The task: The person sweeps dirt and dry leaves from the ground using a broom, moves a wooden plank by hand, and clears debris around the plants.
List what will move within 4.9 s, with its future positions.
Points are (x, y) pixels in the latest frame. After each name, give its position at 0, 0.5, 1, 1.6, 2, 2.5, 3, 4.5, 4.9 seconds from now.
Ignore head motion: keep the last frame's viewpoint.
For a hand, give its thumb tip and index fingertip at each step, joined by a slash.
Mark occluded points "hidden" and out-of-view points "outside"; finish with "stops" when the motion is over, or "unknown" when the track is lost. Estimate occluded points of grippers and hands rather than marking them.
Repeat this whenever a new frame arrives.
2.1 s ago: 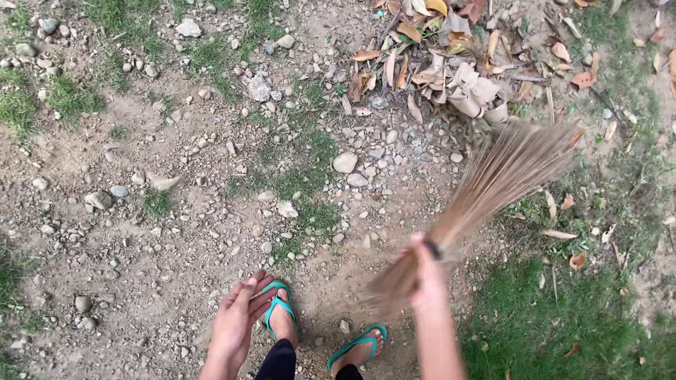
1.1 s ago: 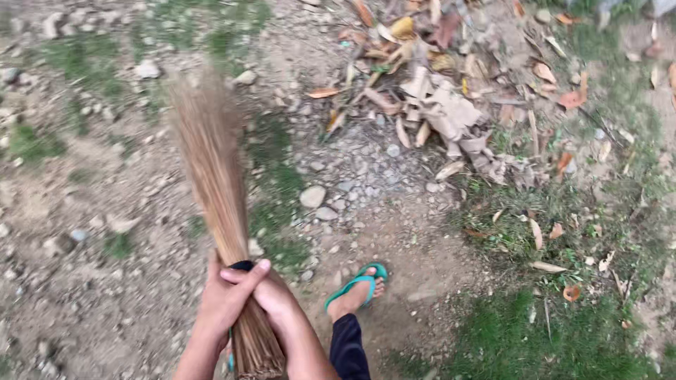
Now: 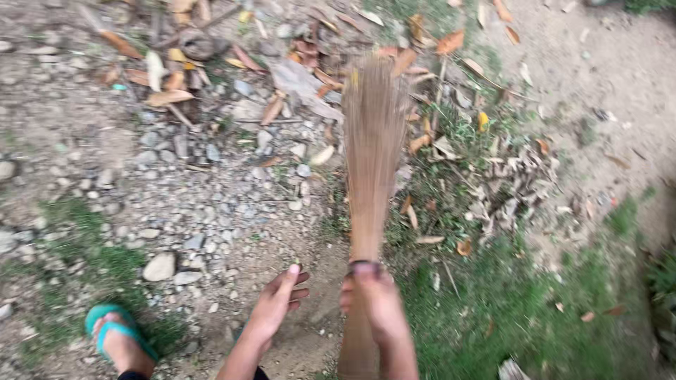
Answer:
stick broom with black band: (368, 216) (71, 295) (127, 231) (34, 207) (185, 189) (279, 113) (250, 132) outside outside
pile of dry leaves: (306, 84) (265, 67) (225, 59) (220, 56) (306, 67) (396, 66) (391, 56) (388, 71) (388, 71)
left hand: (295, 269)/(300, 269) (123, 319)/(124, 321) (101, 318)/(103, 271) outside/(24, 269) (200, 230)/(200, 240) (253, 165)/(249, 131) (199, 173)/(208, 146) outside outside
right hand: (368, 266)/(351, 262) (121, 324)/(114, 332) (147, 306)/(141, 303) (13, 292)/(18, 290) (209, 241)/(195, 239) (259, 180)/(258, 180) (216, 188)/(220, 185) outside (31, 95)/(32, 93)

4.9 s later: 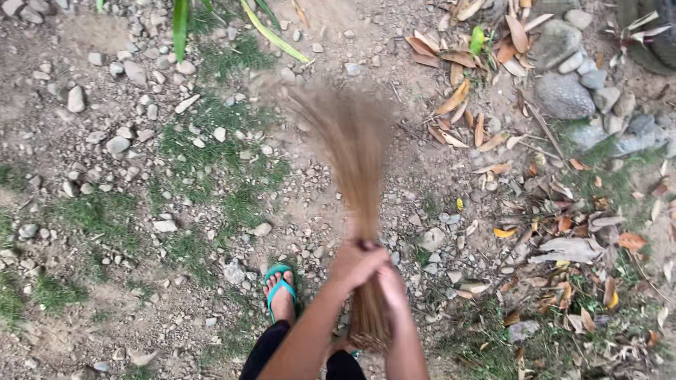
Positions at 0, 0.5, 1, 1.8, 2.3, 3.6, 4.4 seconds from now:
stick broom with black band: (363, 206) (377, 203) (637, 297) (410, 76) (450, 28) outside (553, 0)
bright green leaf: (476, 40) (476, 40) (476, 40) (476, 40) (622, 47) stops
pile of dry leaves: (560, 248) (560, 248) (652, 289) (662, 163) (662, 163) outside outside
left hand: (380, 250)/(359, 238) (415, 250)/(371, 225) (580, 258)/(544, 250) (460, 98)/(432, 109) (478, 32)/(443, 21) outside outside
right hand: (371, 256)/(362, 243) (395, 249)/(389, 238) (578, 301)/(563, 297) (422, 139)/(410, 138) (410, 110)/(400, 109) outside (496, 12)/(489, 35)

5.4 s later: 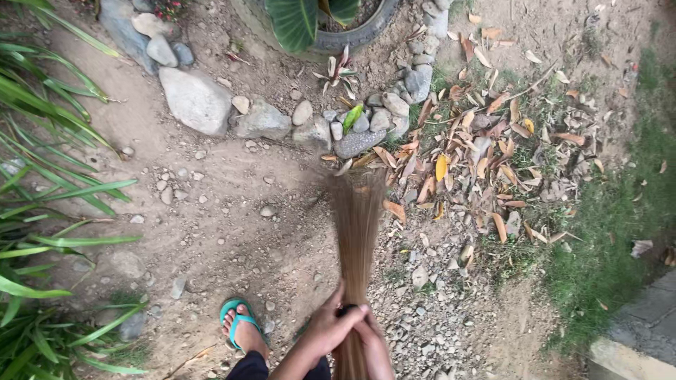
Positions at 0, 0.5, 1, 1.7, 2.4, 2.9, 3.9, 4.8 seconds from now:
stick broom with black band: (355, 274) (368, 184) (337, 191) (400, 178) (446, 226) (398, 264) (475, 270) (330, 271)
bright green leaf: (352, 117) (331, 142) (308, 169) (320, 170) stops
pile of dry leaves: (481, 153) (481, 153) (481, 153) (481, 153) (508, 161) (522, 171) (552, 180) (499, 162)
left hand: (356, 307)/(329, 279) (295, 292)/(301, 287) (265, 297)/(273, 295) (255, 288)/(261, 286) (276, 293)/(281, 291) (412, 306)/(381, 286) (500, 318)/(472, 285) (383, 312)/(365, 301)
right hand: (356, 316)/(350, 307) (379, 190)/(361, 200) (348, 212)/(335, 212) (374, 222)/(393, 209) (448, 267)/(435, 251) (430, 308)/(406, 306) (478, 312)/(478, 293) (366, 313)/(358, 300)

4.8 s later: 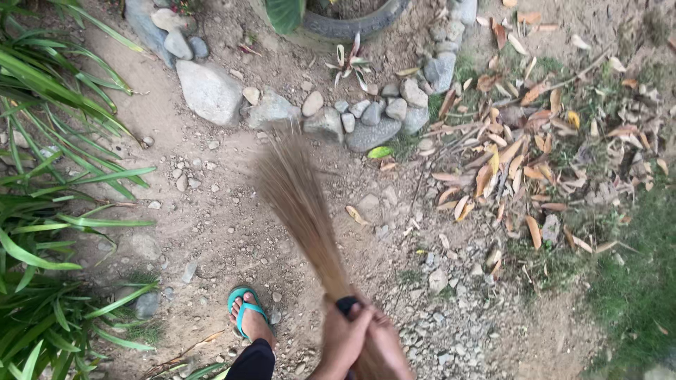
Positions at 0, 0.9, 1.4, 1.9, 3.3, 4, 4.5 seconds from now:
stick broom with black band: (325, 264) (499, 254) (539, 219) (593, 159) (516, 88) (530, 95) (521, 98)
narrow yellow leaf: (408, 72) (408, 72) (408, 72) (408, 72) (381, 79) (475, 107) (475, 107)
pile of dry leaves: (512, 148) (609, 178) (613, 165) (580, 127) (538, 153) stops
left hand: (375, 310)/(359, 297) (518, 310)/(492, 280) (541, 272)/(509, 234) (570, 189)/(554, 166) (388, 79)/(389, 80) (395, 82)/(399, 74) (394, 75)/(393, 76)
right hand: (362, 311)/(356, 296) (504, 301)/(508, 278) (515, 265)/(526, 249) (562, 189)/(546, 188) (488, 97)/(483, 102) (488, 103)/(493, 113) (484, 106)/(488, 116)

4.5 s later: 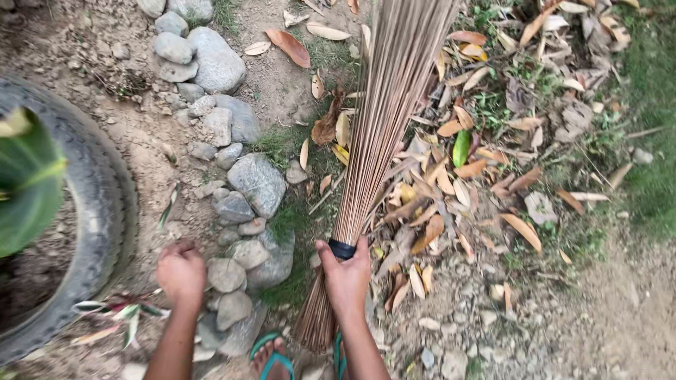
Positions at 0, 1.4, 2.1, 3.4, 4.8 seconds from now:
stick broom with black band: (368, 174) outside hidden hidden outside
right hand: (321, 245)/(341, 240) outside unknown

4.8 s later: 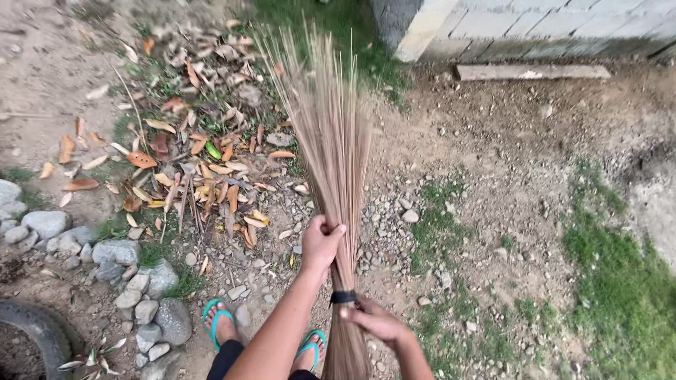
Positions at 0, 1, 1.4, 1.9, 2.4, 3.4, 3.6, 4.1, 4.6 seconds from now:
stick broom with black band: (340, 222) (174, 204) (245, 258) (283, 246) (329, 232) (353, 186) (309, 175) (257, 86) (270, 99)
pile of dry leaves: (195, 142) (185, 136) (201, 156) (201, 156) (201, 156) (201, 156) (201, 156) (197, 140) (198, 149)
left hand: (346, 232)/(341, 227) (182, 227)/(182, 229) (245, 256)/(244, 271) (285, 236)/(284, 248) (328, 226)/(325, 243) (353, 190)/(348, 199) (311, 181)/(313, 193) (265, 96)/(265, 105) (289, 98)/(284, 106)
right hand: (350, 294)/(349, 292) (181, 240)/(180, 241) (249, 264)/(239, 269) (287, 248)/(275, 253) (326, 237)/(316, 240) (363, 212)/(356, 218) (310, 185)/(303, 188) (266, 105)/(264, 108) (292, 121)/(287, 126)

